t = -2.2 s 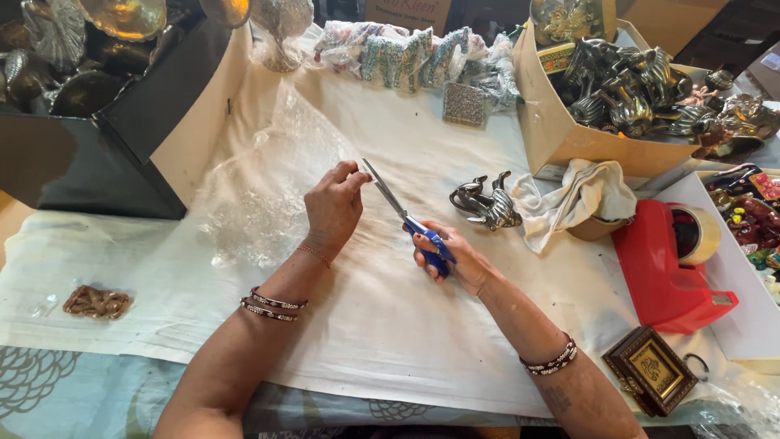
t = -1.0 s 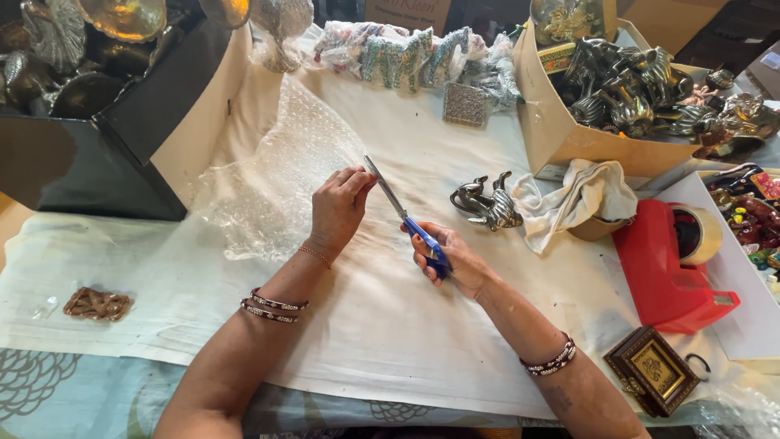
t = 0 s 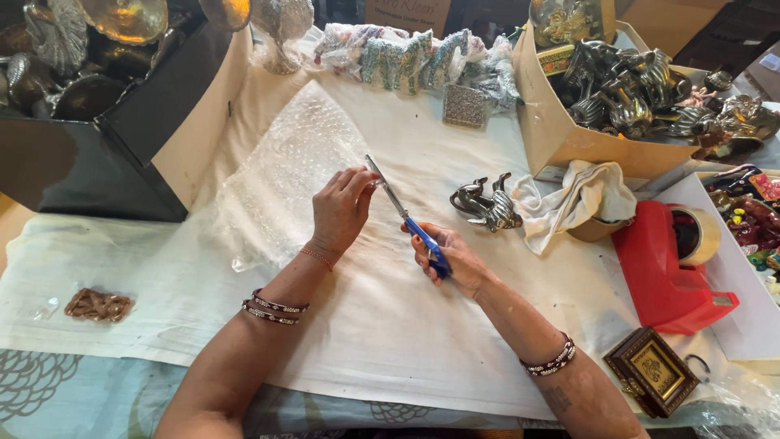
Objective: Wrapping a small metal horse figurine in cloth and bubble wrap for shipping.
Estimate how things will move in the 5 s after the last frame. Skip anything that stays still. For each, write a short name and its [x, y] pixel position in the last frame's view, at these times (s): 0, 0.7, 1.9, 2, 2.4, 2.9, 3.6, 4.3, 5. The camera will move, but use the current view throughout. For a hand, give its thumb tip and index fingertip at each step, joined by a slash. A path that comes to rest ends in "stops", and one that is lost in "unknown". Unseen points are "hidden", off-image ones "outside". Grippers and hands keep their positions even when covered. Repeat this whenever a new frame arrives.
clear bubble wrap sheet: [290, 177] [285, 197] [289, 197] [289, 195] [292, 193] [316, 200] [321, 209] [329, 217] [334, 215]
left hand: [376, 183]/[374, 179] [376, 184]/[378, 182] [376, 186]/[379, 184] [377, 186]/[379, 184] [377, 188]/[378, 182] [336, 166]/[290, 130] [352, 191]/[353, 166] [354, 189]/[347, 198] [360, 183]/[360, 177]
right hand: [416, 242]/[401, 232] [422, 240]/[406, 231] [418, 241]/[405, 226] [419, 241]/[407, 227] [425, 249]/[409, 231] [430, 250]/[411, 234] [430, 248]/[412, 233] [423, 243]/[411, 230] [433, 256]/[410, 232]

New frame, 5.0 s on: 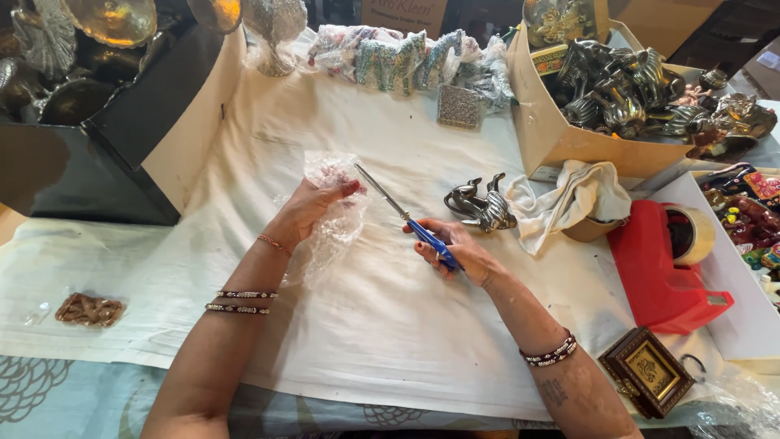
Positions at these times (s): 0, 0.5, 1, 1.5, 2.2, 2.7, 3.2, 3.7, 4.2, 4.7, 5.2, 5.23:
clear bubble wrap sheet: [329, 215] [332, 218] [328, 216] [333, 220] [327, 204] [340, 220] [340, 221] [341, 222] [340, 223] [326, 190] [337, 223] [337, 223]
left hand: [355, 183]/[355, 177] [364, 188]/[358, 189] [358, 178]/[352, 179] [370, 181]/[360, 187] [346, 162]/[340, 163] [368, 177]/[363, 183] [368, 177]/[362, 181] [373, 183]/[363, 189] [373, 183]/[365, 185] [335, 167]/[341, 163] [376, 190]/[367, 195] [375, 189]/[366, 195]
right hand: [428, 254]/[406, 231] [416, 251]/[405, 229] [422, 256]/[404, 225] [423, 254]/[401, 229] [423, 250]/[400, 228] [421, 247]/[398, 231] [420, 249]/[400, 232] [419, 250]/[398, 232] [418, 258]/[397, 232] stops

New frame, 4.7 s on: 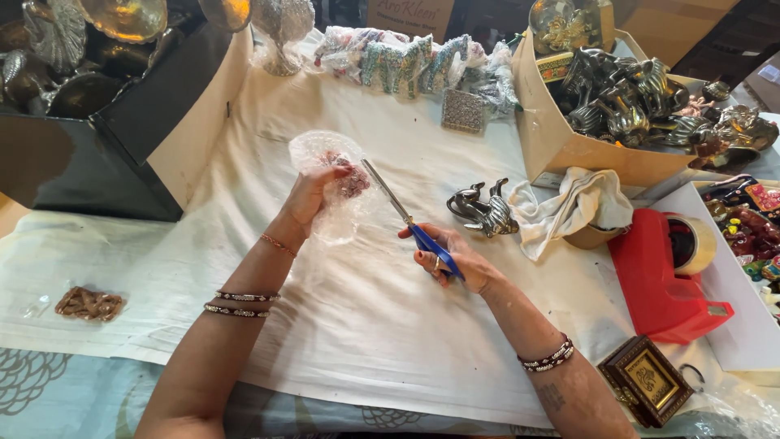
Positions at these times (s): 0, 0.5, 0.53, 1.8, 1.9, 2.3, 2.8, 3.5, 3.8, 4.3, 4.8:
clear bubble wrap sheet: [331, 189] [342, 223] [342, 223] [330, 206] [326, 196] [331, 220] [335, 223] [338, 225] [342, 225] [344, 223] [337, 217]
left hand: [341, 166]/[347, 163] [382, 190]/[372, 195] [381, 190]/[371, 195] [352, 176]/[349, 174] [343, 166]/[342, 163] [369, 183]/[363, 189] [375, 190]/[368, 196] [378, 189]/[370, 195] [383, 192]/[375, 197] [381, 189]/[377, 191] [359, 164]/[362, 177]
right hand: [412, 255]/[400, 238] [418, 255]/[402, 236] [418, 256]/[402, 237] [414, 259]/[399, 235] [420, 262]/[399, 234] [421, 262]/[398, 233] [414, 257]/[398, 236] [424, 266]/[399, 235] [421, 261]/[399, 235] stops

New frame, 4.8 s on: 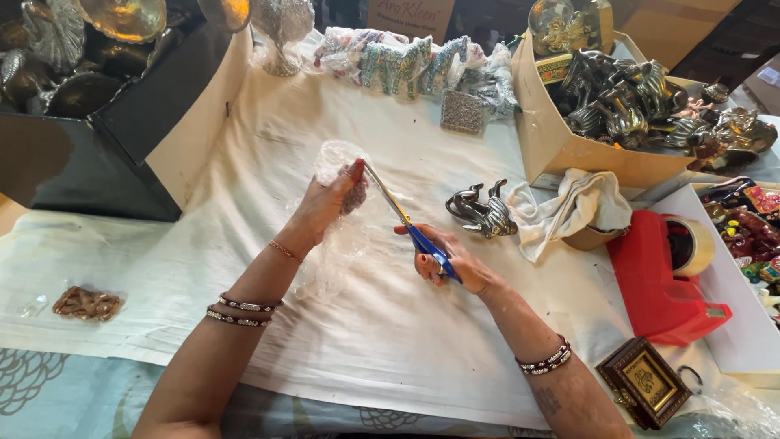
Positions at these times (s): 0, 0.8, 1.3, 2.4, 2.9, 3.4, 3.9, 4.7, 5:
left hand: [359, 165]/[363, 177] [381, 197]/[374, 196] [384, 200]/[372, 200] [370, 176]/[363, 181] [375, 202]/[362, 204] [374, 204]/[360, 204] [373, 211]/[360, 208] [372, 191]/[374, 191] [372, 204]/[369, 196]
right hand: [417, 262]/[396, 229] [425, 260]/[399, 236] [422, 264]/[399, 237] [424, 261]/[401, 234] [425, 266]/[401, 240] [423, 273]/[400, 241] [422, 276]/[399, 246] [404, 261]/[404, 231] [399, 264]/[406, 231]

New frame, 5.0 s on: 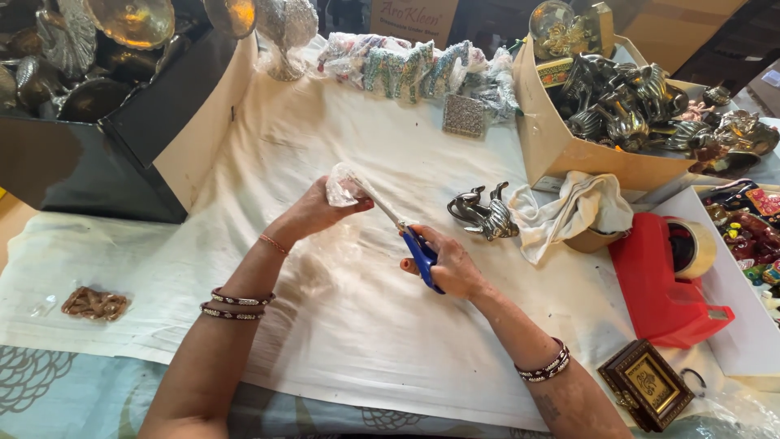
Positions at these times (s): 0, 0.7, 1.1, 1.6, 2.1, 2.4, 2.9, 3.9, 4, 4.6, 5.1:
blue-handled scissors: [403, 229] [402, 229] [402, 227] [387, 239] [384, 242] [393, 231] [402, 228] [411, 229] stops
clear bubble wrap sheet: [334, 226] [321, 214] [326, 225] [279, 211] [262, 204] [269, 204] [284, 204] [323, 236] [323, 236] [324, 212] [323, 226]
left hand: [371, 205]/[368, 197] [333, 187]/[336, 188] [360, 192]/[359, 196] [314, 187]/[309, 176] [272, 172]/[284, 161] [301, 173]/[300, 161] [289, 141]/[293, 144] [371, 202]/[365, 219] [370, 203]/[365, 219] [330, 150]/[334, 163] [347, 163]/[341, 148]
right hand: [398, 265]/[405, 232] [393, 264]/[408, 230] [393, 263]/[407, 231] [386, 269]/[402, 230] [387, 277]/[394, 233] [388, 265]/[403, 226] [398, 267]/[409, 228] [418, 263]/[406, 231] [423, 262]/[406, 231] [415, 251]/[404, 231] [411, 254]/[404, 234]

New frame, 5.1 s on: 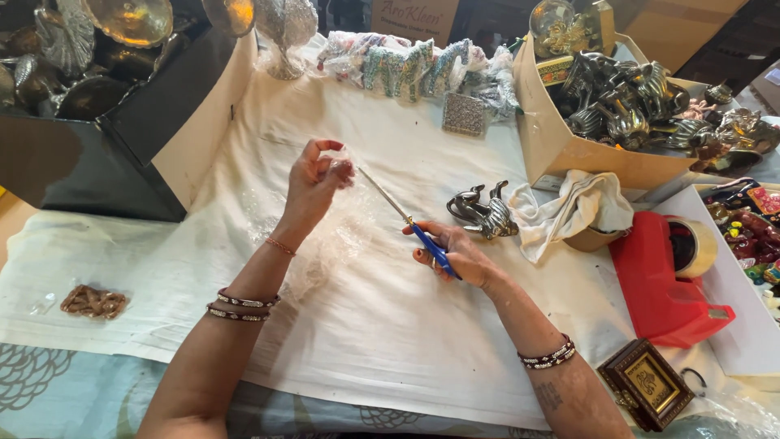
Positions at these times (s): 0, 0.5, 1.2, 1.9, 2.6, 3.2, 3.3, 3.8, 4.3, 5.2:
clear bubble wrap sheet: [324, 226] [320, 231] [324, 235] [331, 248] [335, 251] [330, 251] [330, 251] [330, 252] [332, 257] [328, 260]
left hand: [348, 163]/[342, 148] [336, 164]/[339, 138] [334, 158]/[334, 147] [374, 193]/[370, 203] [378, 199]/[377, 203] [380, 197]/[377, 203] [380, 198]/[377, 204] [379, 200]/[375, 208] [385, 204]/[385, 210] [386, 213]/[389, 212]
right hand: [412, 254]/[405, 234] [410, 259]/[404, 237] [404, 258]/[401, 233] [424, 259]/[407, 234] [429, 263]/[406, 234] [429, 265]/[405, 231] [428, 265]/[403, 232] [423, 261]/[403, 236] stops

